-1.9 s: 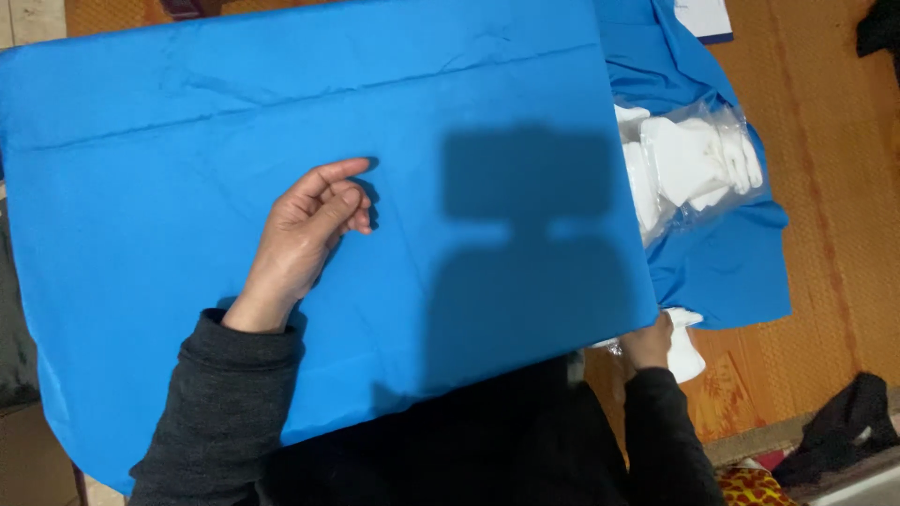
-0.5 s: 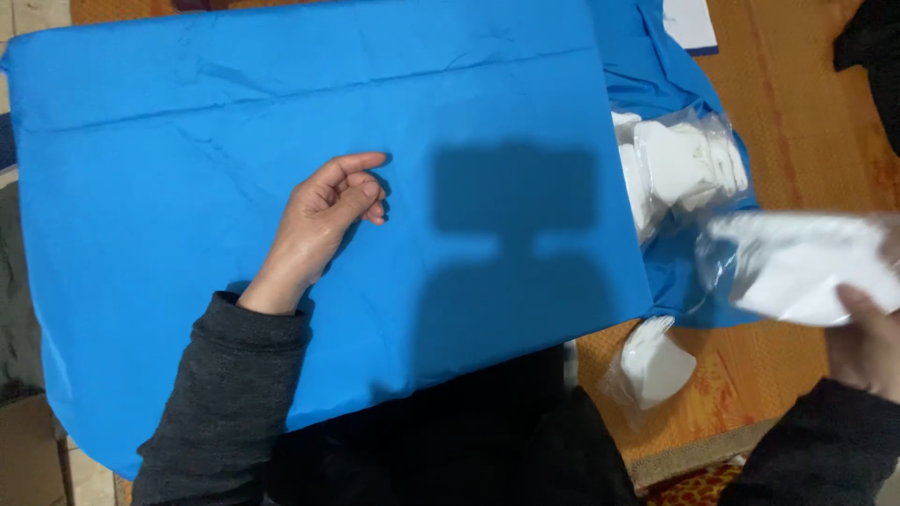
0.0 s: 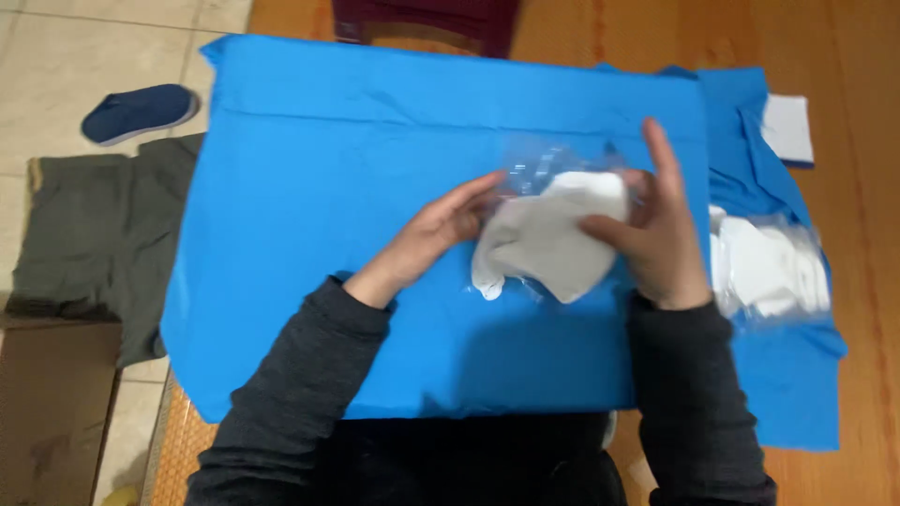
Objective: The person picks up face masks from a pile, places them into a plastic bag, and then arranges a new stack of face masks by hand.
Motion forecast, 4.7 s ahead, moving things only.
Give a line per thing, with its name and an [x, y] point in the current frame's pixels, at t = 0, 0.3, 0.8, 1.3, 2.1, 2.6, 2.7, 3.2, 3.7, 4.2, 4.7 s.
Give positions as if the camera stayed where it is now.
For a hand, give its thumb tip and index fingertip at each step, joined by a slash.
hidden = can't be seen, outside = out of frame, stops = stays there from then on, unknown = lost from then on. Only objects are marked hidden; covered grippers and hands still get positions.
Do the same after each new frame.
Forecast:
clear plastic bag: [551, 204] [497, 195] [433, 157] [341, 102] [245, 151] [275, 163] stops
stack of white face masks: [548, 236] [486, 227] [439, 205] [466, 215] [603, 159] [557, 156] stops
white face mask: hidden hidden hidden hidden hidden [639, 118] [619, 117] [484, 167] [475, 176] stops
left hand: [478, 219]/[503, 175] [461, 187]/[465, 166] [382, 148]/[387, 133] [277, 72]/[282, 58] [338, 142]/[324, 103] [421, 192]/[430, 178] [428, 195]/[428, 161] [417, 195]/[413, 157] [409, 196]/[419, 184] [401, 196]/[418, 181] [401, 193]/[414, 185]
right hand: [581, 222]/[649, 125] [523, 199]/[586, 117] [459, 234]/[473, 159] [491, 220]/[495, 158] [631, 154]/[665, 129] [682, 140]/[691, 142] [659, 147]/[670, 147] [533, 182]/[535, 149] [521, 184]/[509, 166] [512, 192]/[507, 177] [494, 198]/[505, 175]

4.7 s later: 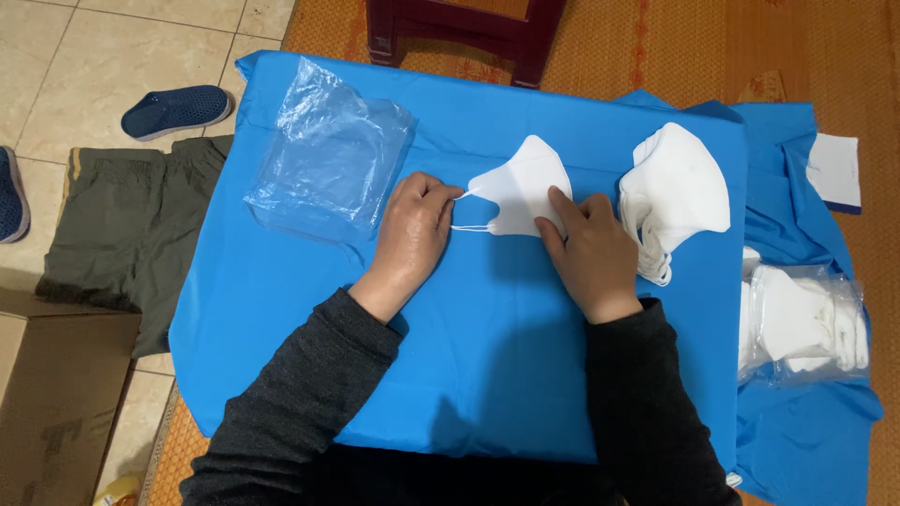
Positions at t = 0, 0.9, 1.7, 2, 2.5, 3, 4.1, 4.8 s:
right hand: [541, 218]/[556, 195] [683, 206]/[745, 176] [677, 209]/[743, 173] [678, 211]/[738, 175] [721, 201]/[741, 176] [709, 205]/[732, 167] [687, 202]/[717, 189] [712, 204]/[717, 170]

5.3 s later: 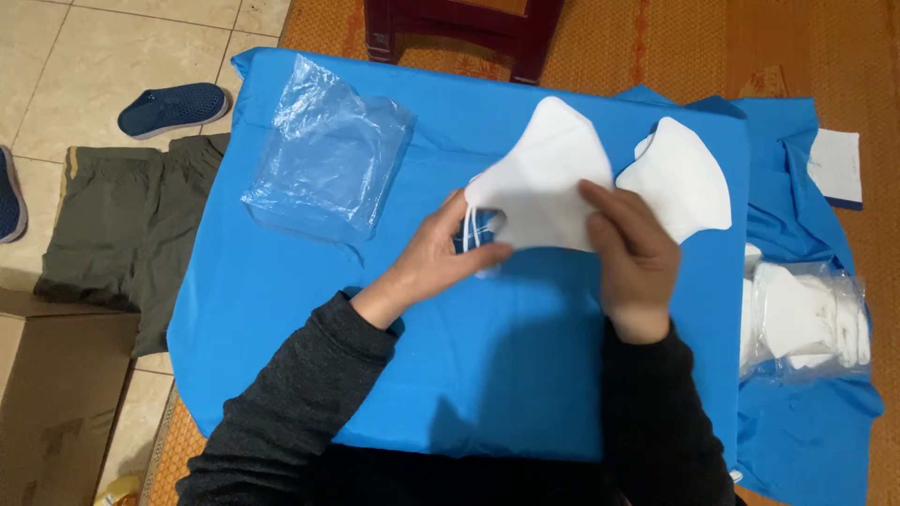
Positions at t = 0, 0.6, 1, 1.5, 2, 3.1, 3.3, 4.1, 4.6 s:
white face mask: [546, 183] [535, 183] [524, 192] [525, 191] [526, 190] [528, 193] [528, 193] hidden hidden
white face mask: hidden hidden hidden hidden hidden [680, 173] [686, 173] [561, 174] [535, 187]
left hand: [508, 256]/[498, 183] [488, 215]/[465, 149] [461, 206]/[463, 161] [450, 205]/[464, 183] [459, 207]/[464, 186] [466, 204]/[465, 178] [466, 204]/[465, 179] [501, 238]/[478, 147] [463, 201]/[473, 172]
right hand: [598, 214]/[591, 184] [577, 214]/[572, 187] [568, 217]/[565, 188] [564, 217]/[560, 192] [572, 214]/[571, 189] [698, 210]/[732, 194] [728, 197]/[732, 196] [602, 210]/[605, 191] [578, 216]/[584, 176]

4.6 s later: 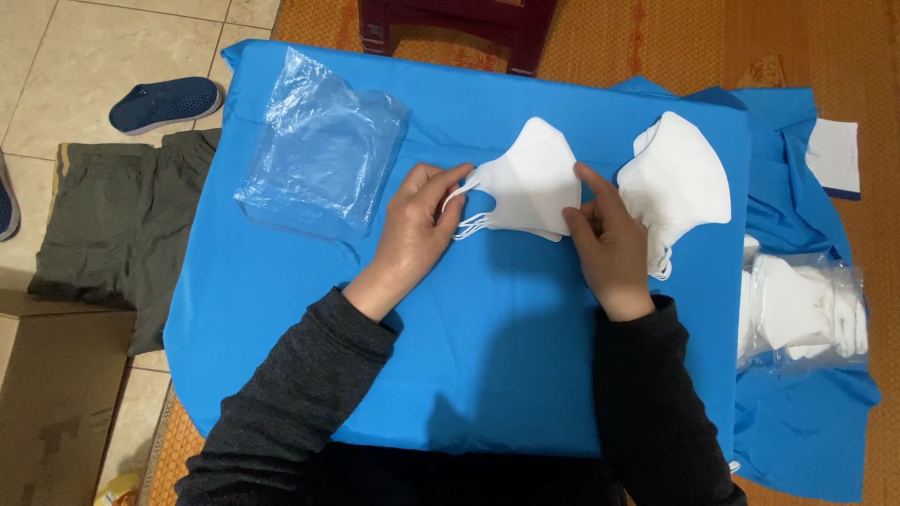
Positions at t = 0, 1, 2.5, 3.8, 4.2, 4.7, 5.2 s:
white face mask: hidden hidden [685, 167] [529, 186] [525, 188] [526, 177] [526, 177]
right hand: [575, 209]/[581, 168] [643, 187]/[639, 193] [732, 191]/[737, 184] [570, 207]/[566, 176] [566, 213]/[561, 187] [691, 199]/[744, 162] [685, 204]/[734, 176]

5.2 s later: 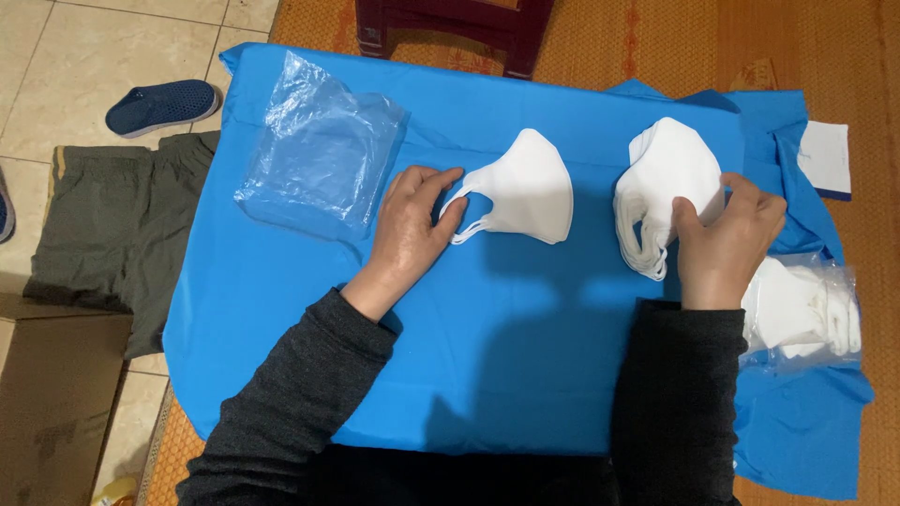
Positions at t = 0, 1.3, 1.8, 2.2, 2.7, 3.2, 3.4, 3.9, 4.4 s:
white face mask: hidden [567, 194] [532, 182] [522, 185] stops
left hand: [462, 200]/[460, 169] [508, 250]/[483, 153] [459, 197]/[468, 169] [451, 205]/[462, 179] [461, 208]/[461, 176] stops
right hand: [680, 206]/[728, 177] [628, 210]/[635, 204] [582, 202]/[580, 175] [571, 213]/[555, 189] [586, 208]/[583, 178] [687, 205]/[739, 170] [684, 205]/[727, 180] [680, 208]/[718, 187] [695, 207]/[730, 181]

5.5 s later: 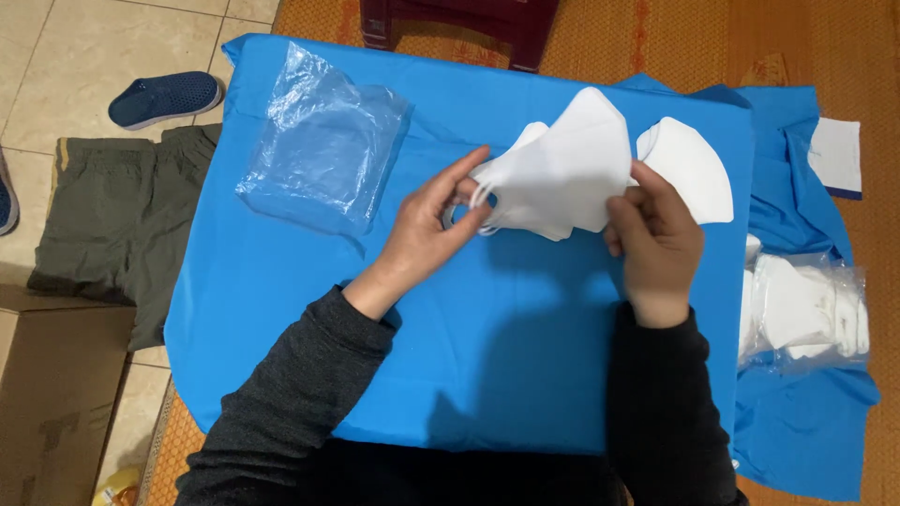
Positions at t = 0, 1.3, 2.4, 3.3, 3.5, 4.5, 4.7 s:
white face mask: [565, 166] [529, 183] [533, 171] [533, 171] [533, 171] hidden hidden
white face mask: hidden hidden [684, 166] [617, 192] [574, 204] [531, 180] [529, 180]
left hand: [487, 209]/[482, 146] [465, 203]/[467, 173] [469, 196]/[466, 167] [507, 256]/[496, 157] [508, 246]/[501, 164] [466, 199]/[471, 169] [475, 206]/[471, 172]
right hand: [619, 199]/[627, 163] [573, 208]/[567, 182] [683, 205]/[741, 167] [671, 206]/[675, 202] [635, 209]/[633, 200] [576, 202]/[571, 175] [571, 202]/[565, 180]

